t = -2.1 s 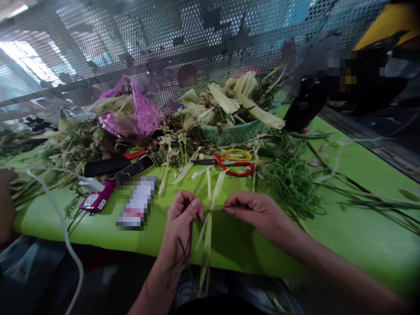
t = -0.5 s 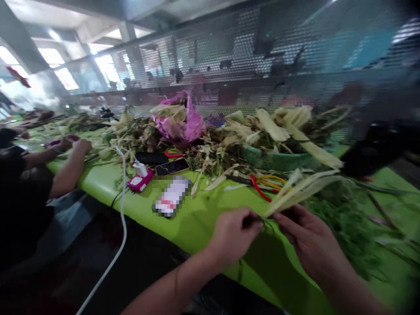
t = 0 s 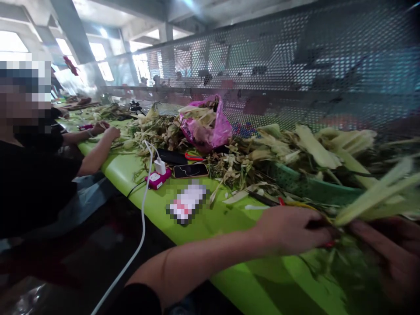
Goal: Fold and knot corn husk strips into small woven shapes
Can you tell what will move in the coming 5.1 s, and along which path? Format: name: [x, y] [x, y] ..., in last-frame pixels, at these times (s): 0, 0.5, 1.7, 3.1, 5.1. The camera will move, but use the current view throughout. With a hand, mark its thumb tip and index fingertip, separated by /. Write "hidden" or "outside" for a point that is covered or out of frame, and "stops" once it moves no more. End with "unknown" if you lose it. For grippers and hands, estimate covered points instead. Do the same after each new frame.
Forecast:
tied bunch of pale corn husk strips: [343, 219] [347, 217] [334, 223] [315, 211] [268, 166]
left hand: [332, 236]/[328, 231] [333, 227]/[339, 240] [339, 230]/[323, 227] [321, 221]/[320, 223] [280, 172]/[278, 177]

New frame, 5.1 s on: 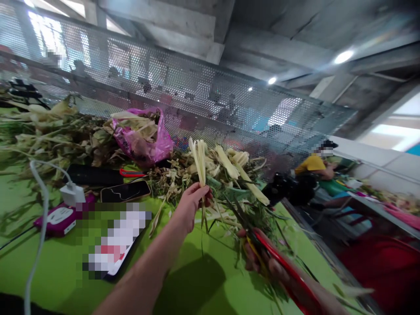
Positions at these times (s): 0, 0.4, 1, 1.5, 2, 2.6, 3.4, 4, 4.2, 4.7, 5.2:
tied bunch of pale corn husk strips: [203, 182] [207, 185] [213, 189] [212, 186] [230, 201] [221, 198] [242, 216] [243, 217] [243, 218] [242, 218] [241, 221]
scissors with red and yellow handles: hidden [246, 239] [242, 235] [225, 228] [229, 234] stops
left hand: [211, 187]/[210, 191] [216, 190]/[214, 194] [221, 196]/[220, 197] [218, 190]/[218, 197] [228, 212]/[224, 216] [223, 199]/[224, 205] [237, 219]/[231, 227] [240, 220]/[234, 228] [240, 221]/[234, 230] [242, 221]/[233, 230] [241, 229]/[236, 235]

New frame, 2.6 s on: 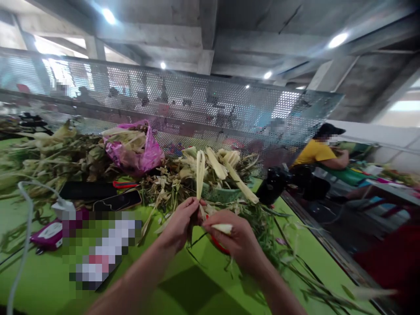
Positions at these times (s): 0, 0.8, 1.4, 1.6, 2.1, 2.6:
tied bunch of pale corn husk strips: [199, 199] [222, 216] [223, 217] [223, 218] [223, 218] [223, 221]
left hand: [201, 201]/[205, 207] [218, 220]/[215, 228] [221, 220]/[218, 229] [221, 222]/[218, 231] [223, 222]/[217, 231] [223, 229]/[219, 236]
right hand: [210, 226]/[207, 229] [252, 197]/[246, 197] [252, 197]/[248, 197] [250, 198]/[249, 196] [249, 197]/[248, 197] [246, 198]/[247, 196]

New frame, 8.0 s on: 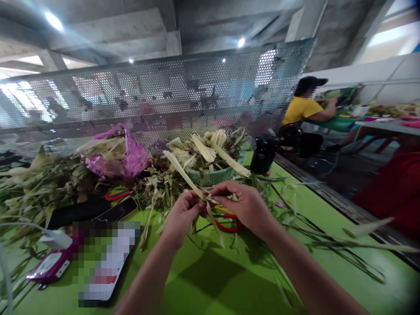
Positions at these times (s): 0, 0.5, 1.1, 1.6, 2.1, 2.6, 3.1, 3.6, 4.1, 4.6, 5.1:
tied bunch of pale corn husk strips: [205, 198] [198, 194] [196, 195] [195, 199] [196, 196] [199, 197] [194, 195] [202, 199] [202, 199] [203, 200] [197, 199]
left hand: [209, 201]/[208, 196] [202, 197]/[200, 195] [200, 195]/[196, 193] [199, 197]/[197, 196] [199, 202]/[200, 192] [199, 196]/[198, 194] [195, 194]/[193, 193] [204, 201]/[203, 198] [205, 202]/[201, 201] [204, 204]/[203, 202] [198, 203]/[197, 200]
right hand: [216, 196]/[213, 196] [216, 192]/[215, 193] [209, 202]/[205, 199] [204, 220]/[196, 223] [206, 199]/[204, 198] [208, 198]/[210, 189] [204, 205]/[195, 202] [207, 196]/[210, 200] [206, 197]/[213, 198] [209, 197]/[218, 191] [206, 200]/[204, 199]

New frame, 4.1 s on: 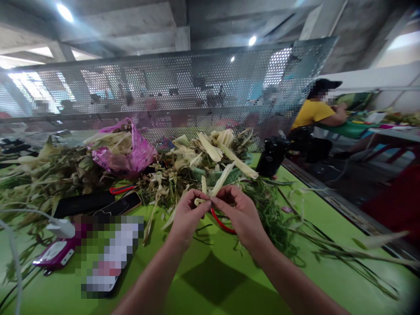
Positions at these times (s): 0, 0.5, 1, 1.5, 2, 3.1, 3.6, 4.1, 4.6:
tied bunch of pale corn husk strips: [208, 199] [210, 200] [203, 198] [205, 200] [208, 198] [205, 201] [206, 205] stops
left hand: [211, 202]/[207, 200] [210, 203]/[209, 201] [203, 202]/[202, 199] [208, 206]/[206, 196] [209, 200]/[206, 200] [208, 206]/[204, 203] [210, 211]/[207, 204] [210, 215]/[207, 210] [205, 213]/[215, 209]
right hand: [213, 197]/[219, 198] [216, 196]/[225, 192] [212, 200]/[210, 199] [211, 202]/[211, 203] [212, 199]/[214, 203] [216, 198]/[216, 203] [216, 201]/[219, 208] [212, 206]/[216, 212] [215, 199]/[217, 199]

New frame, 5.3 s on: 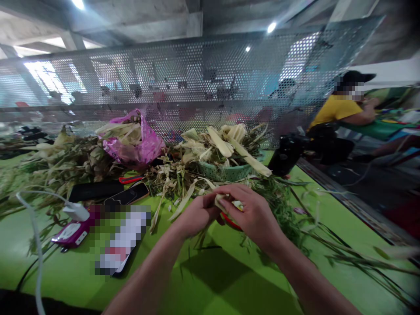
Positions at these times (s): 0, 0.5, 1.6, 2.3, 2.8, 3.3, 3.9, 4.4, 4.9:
tied bunch of pale corn husk strips: [219, 199] [207, 188] [199, 182] [209, 187] [219, 194] [222, 197] [227, 208] [216, 192] [213, 192]
left hand: [226, 212]/[231, 209] [214, 196]/[215, 194] [199, 183]/[201, 175] [214, 191]/[216, 182] [219, 198]/[225, 188] [222, 201]/[223, 203] [236, 225]/[234, 234] [212, 188]/[222, 193] [210, 189]/[213, 194]
right hand: [223, 199]/[214, 195] [209, 211]/[208, 212] [216, 224]/[210, 219] [224, 188]/[227, 195] [229, 189]/[224, 189] [234, 184]/[238, 190] [221, 198]/[225, 200] [229, 189]/[227, 191] [223, 193]/[227, 200]

